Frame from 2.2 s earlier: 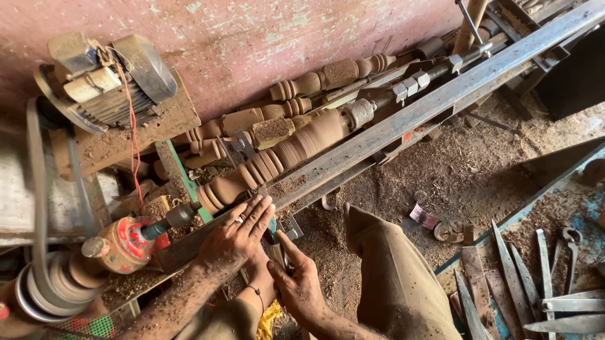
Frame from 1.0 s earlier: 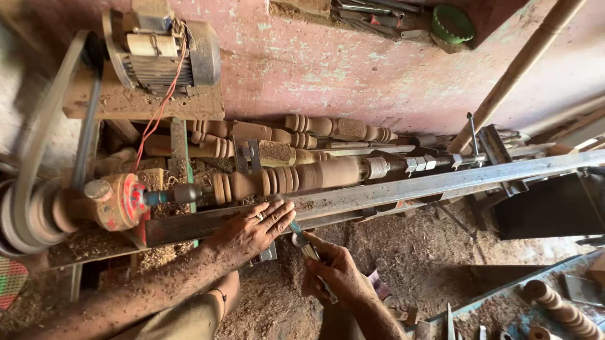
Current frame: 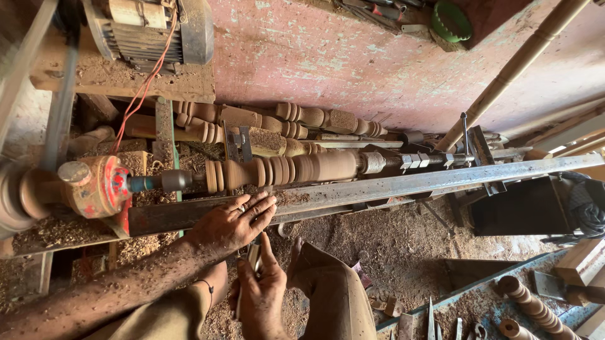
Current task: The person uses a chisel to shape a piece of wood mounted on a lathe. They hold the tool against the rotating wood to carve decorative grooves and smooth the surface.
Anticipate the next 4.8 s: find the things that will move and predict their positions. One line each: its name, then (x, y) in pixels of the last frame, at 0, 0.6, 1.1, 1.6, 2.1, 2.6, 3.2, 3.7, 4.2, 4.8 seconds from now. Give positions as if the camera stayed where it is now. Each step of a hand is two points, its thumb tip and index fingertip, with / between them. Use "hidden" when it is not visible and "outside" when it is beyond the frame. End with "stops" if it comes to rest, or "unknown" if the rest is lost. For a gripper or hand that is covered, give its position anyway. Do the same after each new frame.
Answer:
chisel with teal band and wooden handle: (255, 249) (241, 246) (272, 254) (296, 237) (282, 246) (294, 233) (285, 243) (278, 252) (236, 252) (247, 250)
left hand: (257, 221)/(273, 205) (248, 216)/(269, 204) (252, 221)/(276, 213) (257, 216)/(286, 205) (257, 218)/(281, 208) (249, 215)/(280, 205) (255, 217)/(277, 207) (253, 217)/(274, 210) (235, 222)/(252, 207) (237, 224)/(259, 206)
right hand: (242, 262)/(261, 234) (220, 257)/(249, 230) (279, 272)/(272, 242) (305, 251)/(296, 227) (288, 262)/(284, 234) (304, 244)/(293, 222) (291, 258)/(284, 230) (282, 261)/(288, 231) (224, 268)/(241, 240) (233, 274)/(245, 247)

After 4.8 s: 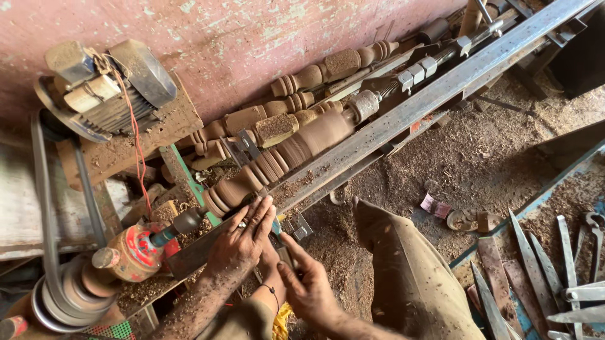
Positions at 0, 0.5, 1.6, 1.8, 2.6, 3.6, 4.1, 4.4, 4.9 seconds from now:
chisel with teal band and wooden handle: (282, 246) (301, 233) (294, 241) (289, 246) (274, 248) (326, 208) (325, 206) (324, 206) (319, 219)
left hand: (260, 227)/(269, 203) (262, 223)/(277, 200) (270, 224)/(286, 209) (271, 226)/(285, 210) (275, 229)/(279, 214) (295, 221)/(301, 193) (284, 212)/(300, 192) (291, 218)/(299, 193) (289, 215)/(295, 195)
right hand: (280, 271)/(282, 242) (307, 251)/(297, 223) (295, 261)/(292, 228) (288, 262)/(290, 229) (266, 267)/(276, 233) (340, 215)/(323, 196) (339, 213)/(321, 195) (337, 213)/(320, 195) (330, 228)/(314, 207)

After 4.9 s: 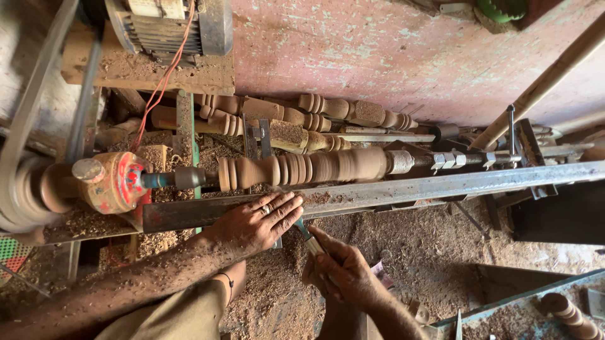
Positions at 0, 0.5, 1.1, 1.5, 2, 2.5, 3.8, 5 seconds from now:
chisel with teal band and wooden handle: (310, 241) (297, 246) (282, 250) (296, 234) (284, 244) (267, 252) (264, 254) (297, 225)
left hand: (282, 223)/(299, 207) (284, 221)/(294, 207) (251, 224)/(276, 216) (257, 220)/(278, 203) (257, 227)/(271, 205) (254, 226)/(265, 205) (236, 223)/(258, 208) (236, 227)/(265, 202)
right hand: (318, 254)/(309, 227) (302, 264)/(299, 237) (291, 268)/(287, 240) (308, 249)/(298, 223) (291, 263)/(285, 234) (268, 272)/(272, 241) (266, 276)/(268, 242) (312, 240)/(291, 214)

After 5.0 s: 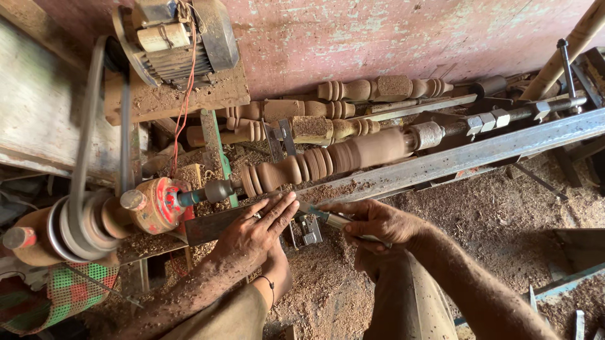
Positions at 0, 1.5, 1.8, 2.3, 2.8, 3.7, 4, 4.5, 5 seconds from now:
chisel with teal band and wooden handle: (329, 218) (316, 236) (306, 244) (308, 246) (309, 238) (269, 256) (302, 244) (298, 240) (305, 234)
left hand: (271, 228)/(294, 200) (286, 223)/(288, 204) (284, 222)/(286, 205) (283, 223)/(292, 209) (277, 225)/(283, 204) (265, 228)/(269, 209) (265, 230)/(273, 211) (261, 228)/(268, 206) (263, 229)/(269, 204)
right hand: (346, 231)/(320, 208) (329, 255)/(319, 226) (313, 265)/(311, 231) (317, 263)/(312, 232) (320, 252)/(310, 225) (268, 276)/(278, 244) (317, 261)/(304, 233) (309, 249)/(294, 226) (314, 243)/(299, 223)

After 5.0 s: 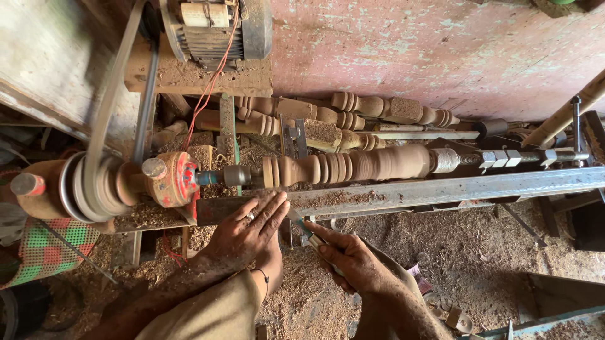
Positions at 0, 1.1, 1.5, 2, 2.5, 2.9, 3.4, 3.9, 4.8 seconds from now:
chisel with teal band and wooden handle: (313, 237) (318, 234) (313, 239) (315, 237) (319, 251) (287, 255) (263, 246) (282, 242) (295, 248)
left hand: (272, 225)/(284, 201) (283, 230)/(296, 207) (279, 226)/(291, 209) (283, 229)/(296, 206) (291, 232)/(305, 217) (269, 234)/(282, 218) (254, 226)/(265, 215) (246, 229)/(265, 220) (259, 244)/(276, 229)
right hand: (321, 247)/(307, 225) (330, 243)/(314, 222) (321, 250)/(308, 230) (326, 246)/(311, 227) (325, 265)/(322, 234) (281, 283)/(294, 246) (248, 278)/(271, 240) (282, 265)/(285, 238) (305, 252)/(300, 244)

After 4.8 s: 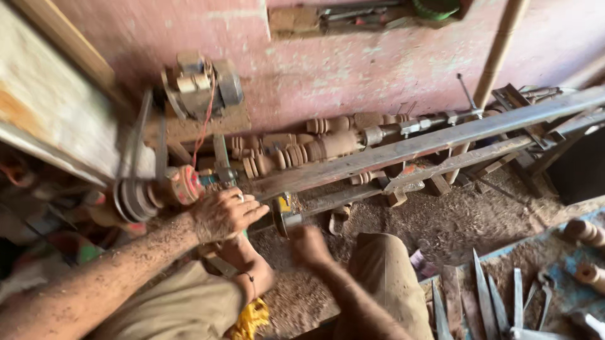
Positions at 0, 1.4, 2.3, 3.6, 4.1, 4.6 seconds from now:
chisel with teal band and wooden handle: (284, 229) (287, 218) (262, 227) (293, 209) (255, 226) (264, 225)
left hand: (248, 217)/(259, 206) (257, 209)/(266, 191) (252, 212)/(255, 194) (258, 216)/(270, 199) (246, 214)/(254, 198) (250, 213)/(259, 196)
right hand: (291, 230)/(288, 227) (295, 228)/(288, 210) (259, 243)/(268, 221) (307, 226)/(297, 206) (247, 241)/(261, 220) (261, 241)/(270, 219)

